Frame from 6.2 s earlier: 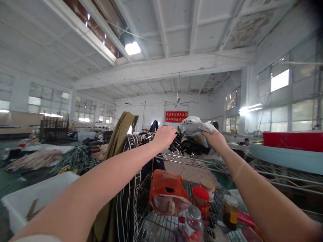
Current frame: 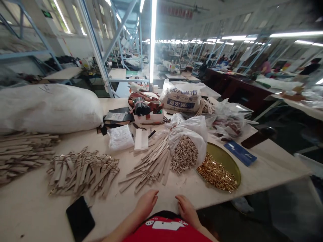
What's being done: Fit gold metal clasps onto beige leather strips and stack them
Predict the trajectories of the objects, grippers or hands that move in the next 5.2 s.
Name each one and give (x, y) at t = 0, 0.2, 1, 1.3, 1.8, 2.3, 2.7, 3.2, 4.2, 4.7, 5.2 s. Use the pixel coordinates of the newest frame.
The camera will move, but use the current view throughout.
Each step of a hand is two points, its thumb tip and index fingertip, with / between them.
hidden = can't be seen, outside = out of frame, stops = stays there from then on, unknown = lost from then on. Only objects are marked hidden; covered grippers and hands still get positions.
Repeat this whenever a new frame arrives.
beige leather strip: hidden (167, 167) (196, 198) (204, 215) (198, 223) (195, 215) (186, 199) (190, 206) (196, 221) (199, 214) (194, 214)
small beige leather loop: hidden hidden hidden hidden hidden hidden (192, 172) (192, 183) (202, 205) (200, 212) hidden
left hand: (155, 197)/(158, 193) (165, 168)/(166, 166) (203, 190)/(197, 189) (217, 218)/(208, 210) (200, 229)/(194, 224) (200, 207)/(200, 210) (186, 187)/(186, 188) (193, 195)/(193, 195) (200, 218)/(202, 223) (201, 216)/(201, 223) (198, 210)/(198, 212)
right hand: (180, 205)/(174, 198) (186, 195)/(179, 192) (190, 200)/(184, 195) (191, 202)/(187, 198) (214, 218)/(212, 222) (206, 202)/(204, 203) (193, 174)/(190, 171) (193, 185)/(194, 184) (204, 204)/(201, 202) (202, 214)/(200, 211) (211, 190)/(209, 189)

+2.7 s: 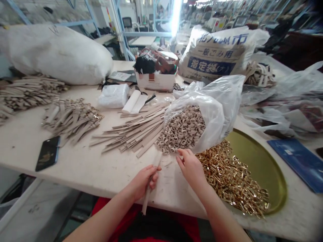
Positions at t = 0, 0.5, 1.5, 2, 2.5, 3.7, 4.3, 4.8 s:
beige leather strip: (151, 184) (151, 195) (147, 218) (155, 212) (149, 207) (147, 202) (149, 212) (146, 212)
small beige leather loop: (177, 154) (170, 168) (168, 203) (160, 210) hidden hidden hidden hidden
gold metal clasp: (203, 186) (203, 186) (203, 186) (203, 186) (201, 185) (162, 195) (169, 193) (165, 197)
left hand: (158, 168)/(161, 171) (160, 183)/(163, 184) (153, 218)/(156, 226) (157, 217)/(154, 224) (155, 206)/(158, 209) (157, 205)/(153, 207) (150, 216)/(151, 221) (146, 216)/(148, 222)
right hand: (177, 157)/(176, 152) (168, 169)/(172, 170) (170, 204)/(170, 198) (159, 215)/(162, 208) (200, 190)/(197, 187) (157, 207)/(159, 196) (167, 201)/(167, 190) (164, 204)/(163, 194)

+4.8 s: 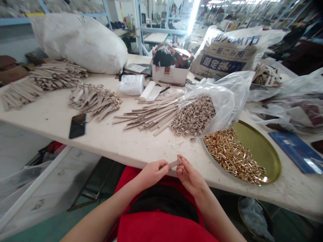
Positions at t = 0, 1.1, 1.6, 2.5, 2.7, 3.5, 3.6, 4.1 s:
beige leather strip: (168, 166) (171, 168) (170, 168) (175, 169) (179, 168) (182, 158) (182, 157) (180, 161)
gold metal clasp: (180, 161) (174, 165) (173, 167) (172, 170) (174, 168) (179, 158) (180, 157) hidden
left hand: (168, 167)/(169, 173) (173, 169)/(174, 173) (173, 170)/(171, 174) (175, 173)/(169, 176) (178, 171)/(170, 175) (180, 160)/(176, 164) (181, 160)/(178, 165) (178, 163)/(182, 159)
right hand: (182, 160)/(180, 156) (177, 165)/(175, 163) (175, 166)/(175, 165) (177, 171)/(176, 170) (179, 170)/(180, 171) (183, 160)/(182, 162) (182, 159)/(183, 161) (178, 165)/(179, 167)

